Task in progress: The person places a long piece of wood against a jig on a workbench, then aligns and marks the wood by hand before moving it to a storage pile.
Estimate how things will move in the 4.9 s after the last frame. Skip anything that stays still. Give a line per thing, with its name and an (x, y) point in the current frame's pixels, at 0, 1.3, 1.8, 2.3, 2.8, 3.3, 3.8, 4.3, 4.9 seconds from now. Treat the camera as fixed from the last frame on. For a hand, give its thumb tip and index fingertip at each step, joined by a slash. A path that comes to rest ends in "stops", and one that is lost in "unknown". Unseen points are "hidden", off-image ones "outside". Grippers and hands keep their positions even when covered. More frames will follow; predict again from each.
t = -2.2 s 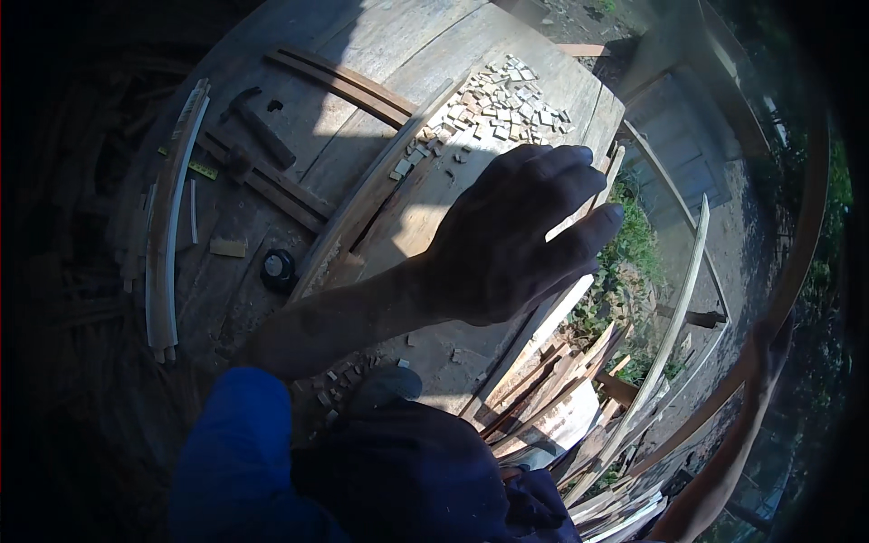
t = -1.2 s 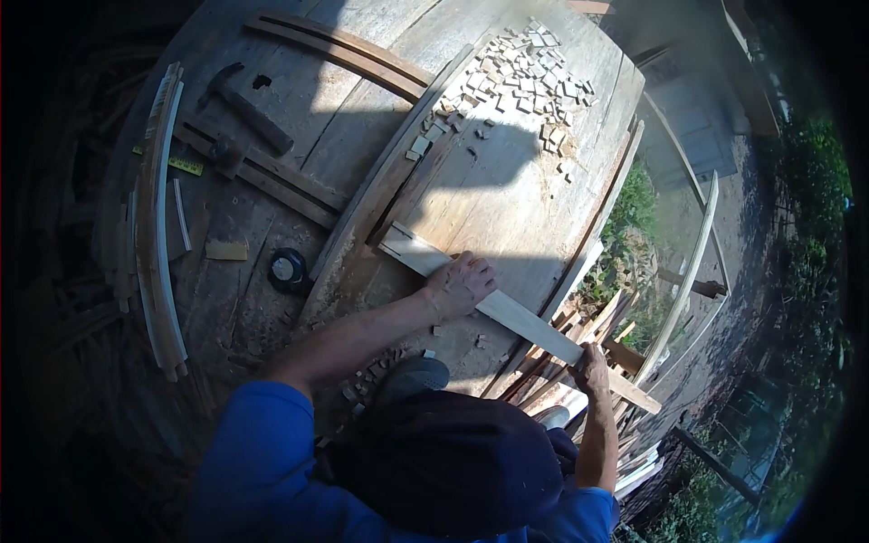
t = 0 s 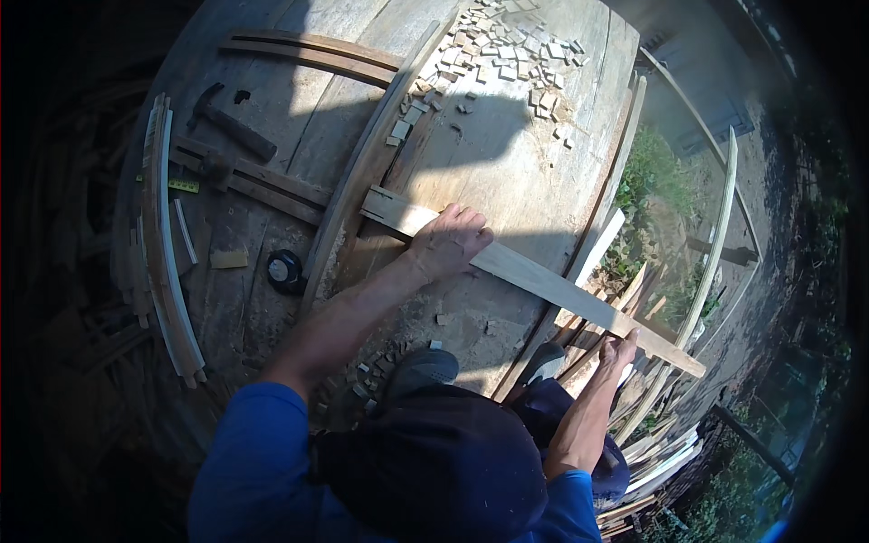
long wooden slat with tenon-cut end: (540, 281) (554, 246) (548, 254) (537, 286) (534, 271) (539, 255) (554, 240) (549, 257) (529, 270)
left hand: (479, 268)/(479, 236) (493, 235)/(498, 195) (497, 253)/(503, 219) (482, 280)/(477, 250) (475, 267)/(474, 225) (479, 243)/(476, 205) (495, 231)/(491, 187) (491, 244)/(487, 207) (465, 244)/(462, 220)
right hand: (636, 330)/(631, 320) (648, 302)/(640, 294) (651, 313)/(643, 306) (643, 322)/(637, 318) (640, 312)/(633, 307) (642, 305)/(634, 300) (649, 292)/(642, 287) (648, 308)/(641, 305) (633, 323)/(627, 318)

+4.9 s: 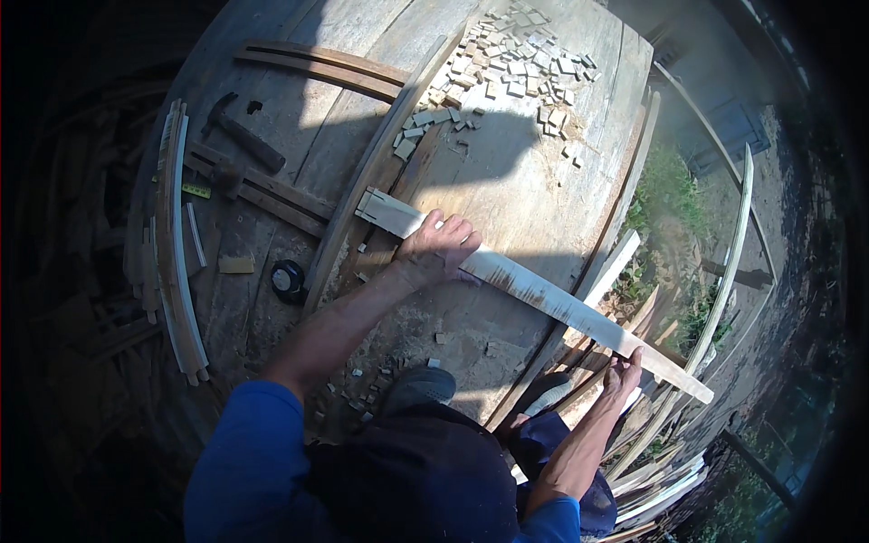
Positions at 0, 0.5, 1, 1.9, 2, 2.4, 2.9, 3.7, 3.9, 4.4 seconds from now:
long wooden slat with tenon-cut end: (536, 292) (534, 294) (537, 288) (543, 271) (545, 270) (557, 254) (574, 270) (562, 330) (568, 328) (534, 320)
left hand: (470, 263)/(467, 239) (468, 276)/(465, 242) (472, 262)/(469, 235) (479, 242)/(481, 215) (484, 253)/(485, 213) (495, 245)/(492, 197) (518, 277)/(509, 228) (387, 289)/(375, 260) (377, 328)/(371, 309) (470, 324)/(481, 271)
right hand: (642, 348)/(636, 343) (640, 351)/(634, 345) (644, 346)/(637, 340) (650, 334)/(644, 330) (652, 332)/(645, 328) (659, 320)/(651, 316) (668, 332)/(661, 324) (673, 342)/(658, 338) (673, 342)/(659, 341) (635, 339)/(626, 332)

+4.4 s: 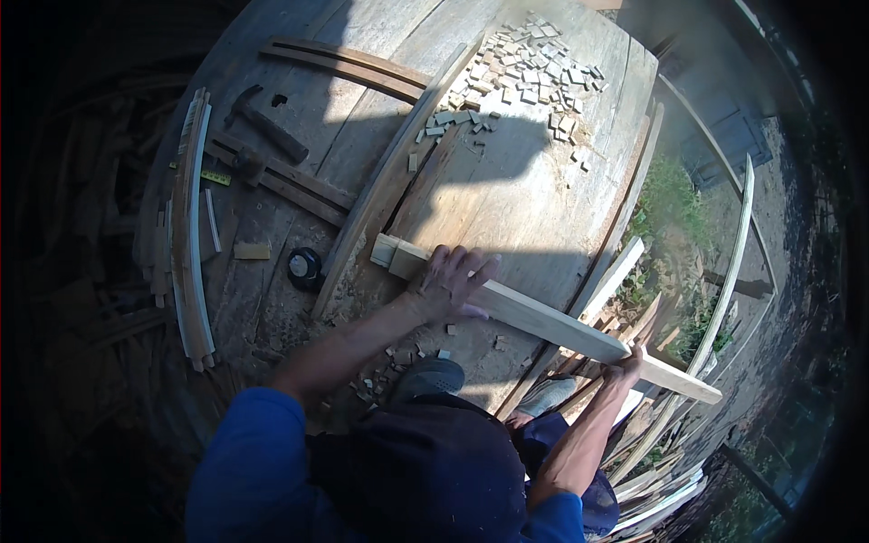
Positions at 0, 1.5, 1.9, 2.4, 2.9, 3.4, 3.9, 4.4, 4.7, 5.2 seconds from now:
long wooden slat with tenon-cut end: (543, 320) (549, 288) (550, 283) (555, 275) (564, 268) (585, 235) (555, 306) (557, 283) (566, 275) (550, 316)
left hand: (483, 319)/(496, 267) (482, 270)/(478, 230) (483, 263)/(481, 226) (489, 256)/(490, 215) (496, 247)/(493, 204) (522, 213)/(525, 175) (481, 266)/(484, 252) (483, 241)/(486, 231) (492, 244)/(496, 223) (473, 305)/(488, 271)
right hand: (640, 345)/(631, 339) (649, 352)/(643, 343) (651, 348)/(645, 339) (655, 341)/(646, 332) (660, 335)/(652, 325) (667, 319)/(666, 309) (655, 366)/(643, 346) (665, 350)/(646, 333) (671, 343)/(651, 323) (658, 358)/(652, 346)

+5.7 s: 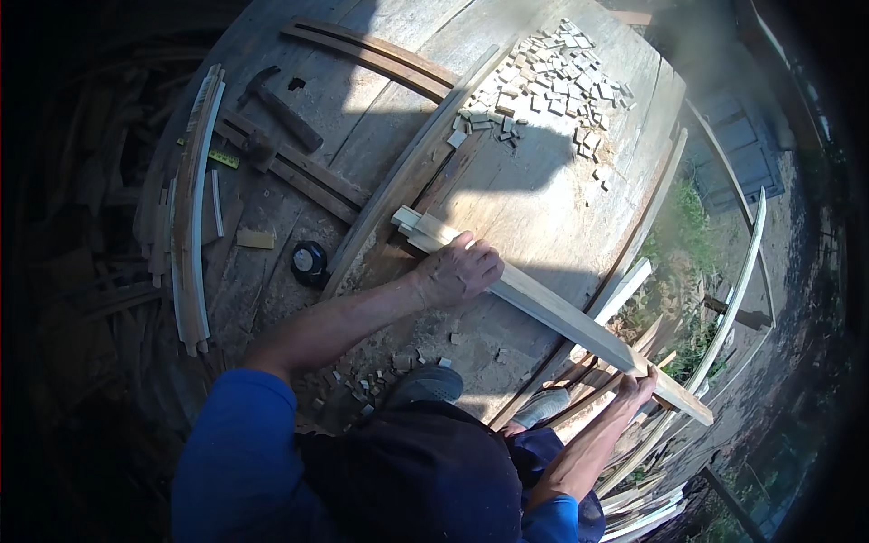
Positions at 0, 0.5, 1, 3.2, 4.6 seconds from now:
long wooden slat with tenon-cut end: (557, 312) (569, 300) (579, 286) (573, 291) (559, 302)
left hand: (484, 283)/(494, 264) (503, 251)/(503, 246) (506, 243)/(515, 226) (496, 242)/(500, 232) (484, 255)/(490, 247)
right hand: (653, 364)/(647, 358) (659, 354)/(655, 351) (659, 346)/(653, 347) (655, 354)/(651, 346) (658, 386)/(645, 364)

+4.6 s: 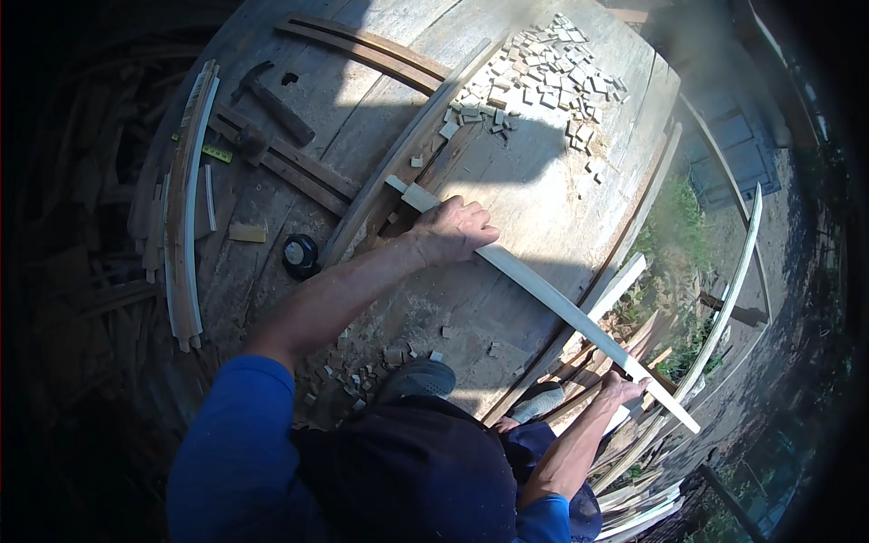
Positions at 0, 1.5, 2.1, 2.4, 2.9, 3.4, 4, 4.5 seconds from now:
long wooden slat with tenon-cut end: (550, 295) (582, 343) (536, 340) (373, 281) (199, 229) (207, 221) (211, 139) (357, 178)
pale wooden slat with brown streaks: (595, 314) (595, 314) (595, 314) (595, 314) (595, 314) (595, 314) (595, 314) (551, 346)
left hand: (474, 247)/(479, 239) (442, 296)/(450, 276) (533, 365)/(565, 305) (398, 305)/(386, 234) (215, 247)/(197, 225) (221, 239)/(203, 228) (217, 121)/(210, 109) (439, 239)/(420, 241)
right hand: (652, 379)/(639, 357) (647, 374)/(636, 359) (616, 322)/(607, 309) (466, 281)/(485, 231) (644, 288)/(643, 262) (687, 335)/(686, 314) (565, 428)/(568, 422) (531, 356)/(547, 357)

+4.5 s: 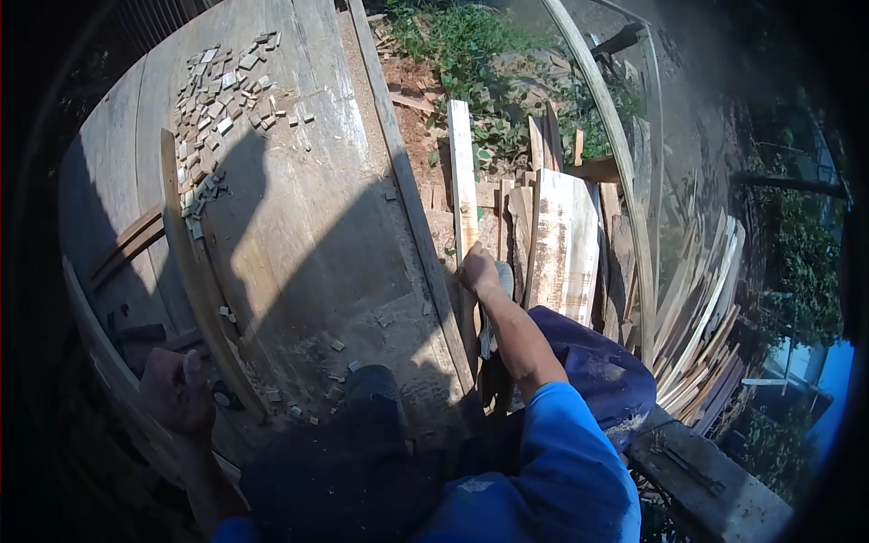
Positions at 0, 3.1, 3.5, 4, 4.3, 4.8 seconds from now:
pale wooden slat with brown streaks: (468, 244) (443, 216) (504, 267) (508, 241) (512, 237) (512, 228)
left hand: (190, 350)/(185, 362) (134, 402)/(81, 354) (327, 372)/(318, 350) (332, 357)/(318, 338) (344, 361)/(333, 331) (341, 358)/(330, 332)
right hand: (467, 266)/(482, 252) (276, 290)/(238, 247) (470, 283)/(449, 272) (459, 273)/(442, 258) (467, 265)/(440, 245) (482, 264)/(458, 251)

